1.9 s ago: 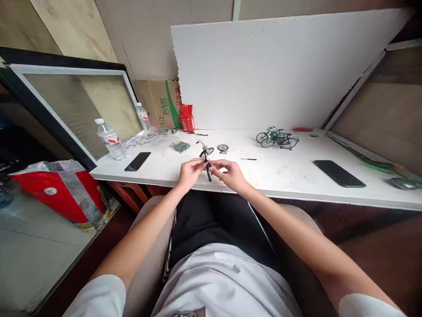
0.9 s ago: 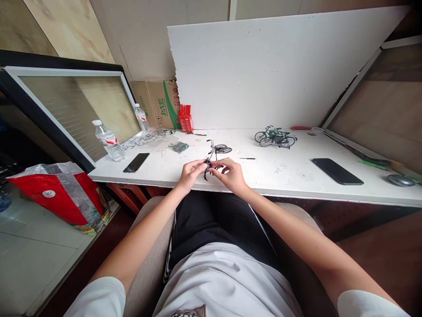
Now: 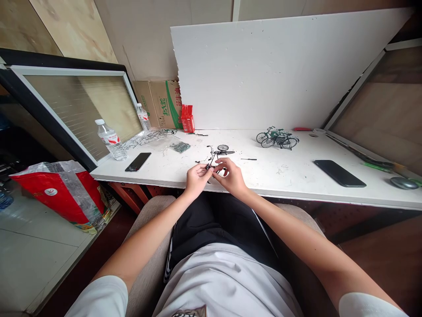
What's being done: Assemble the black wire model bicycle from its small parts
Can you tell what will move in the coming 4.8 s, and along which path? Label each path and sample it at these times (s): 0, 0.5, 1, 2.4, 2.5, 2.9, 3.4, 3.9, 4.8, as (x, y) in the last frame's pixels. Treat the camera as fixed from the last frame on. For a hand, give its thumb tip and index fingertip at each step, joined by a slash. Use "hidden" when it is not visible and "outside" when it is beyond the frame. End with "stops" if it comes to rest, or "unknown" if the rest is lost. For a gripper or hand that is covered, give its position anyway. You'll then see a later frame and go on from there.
small thin screwdriver: (249, 159) (245, 156) (243, 153) (216, 168) stops
left hand: (214, 168)/(211, 167) (208, 164)/(206, 164) (208, 164)/(205, 164) (203, 168)/(203, 165) stops
right hand: (213, 172)/(215, 164) (244, 153)/(240, 150) (247, 155)/(245, 155) (215, 168)/(216, 168) stops

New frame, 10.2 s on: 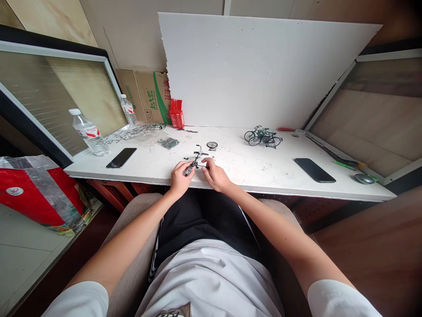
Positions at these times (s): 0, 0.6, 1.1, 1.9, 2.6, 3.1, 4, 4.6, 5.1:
right hand: (204, 169)/(202, 162) (205, 170)/(202, 165) (205, 168)/(201, 165) (204, 170)/(205, 167) (203, 169)/(204, 169) (204, 167)/(205, 171) (203, 169)/(205, 169) (205, 166)/(207, 170) (205, 170)/(202, 164)

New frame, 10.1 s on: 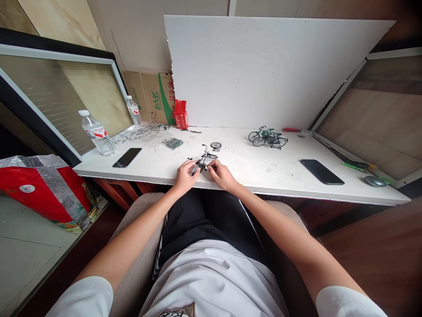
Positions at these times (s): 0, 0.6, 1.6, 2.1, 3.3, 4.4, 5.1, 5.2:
partly assembled black model bicycle: (202, 161) (194, 156) (205, 154) (213, 157) (201, 151) stops
small thin screwdriver: (208, 166) (223, 156) hidden hidden hidden hidden hidden hidden
left hand: (201, 169)/(200, 162) (190, 159)/(188, 158) (200, 159)/(199, 153) (207, 165)/(207, 158) (205, 159)/(204, 156) (206, 158)/(203, 157) (207, 160)/(205, 157) (209, 162)/(207, 156)
right hand: (208, 167)/(209, 169) (225, 157)/(225, 162) (209, 163)/(208, 152) (211, 160)/(211, 161) (210, 160)/(212, 164) (207, 167)/(210, 160) (211, 159)/(212, 162) (210, 160)/(212, 162)

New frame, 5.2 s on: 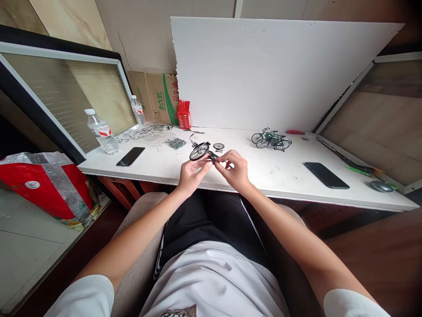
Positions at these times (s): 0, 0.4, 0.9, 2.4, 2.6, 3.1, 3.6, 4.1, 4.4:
right hand: (214, 161)/(216, 163) (211, 164)/(214, 165) (213, 165)/(210, 162) (214, 165)/(204, 158) (213, 166)/(204, 159) (215, 165)/(208, 161) (213, 165)/(211, 161) (214, 166)/(207, 159) (213, 166)/(208, 159)

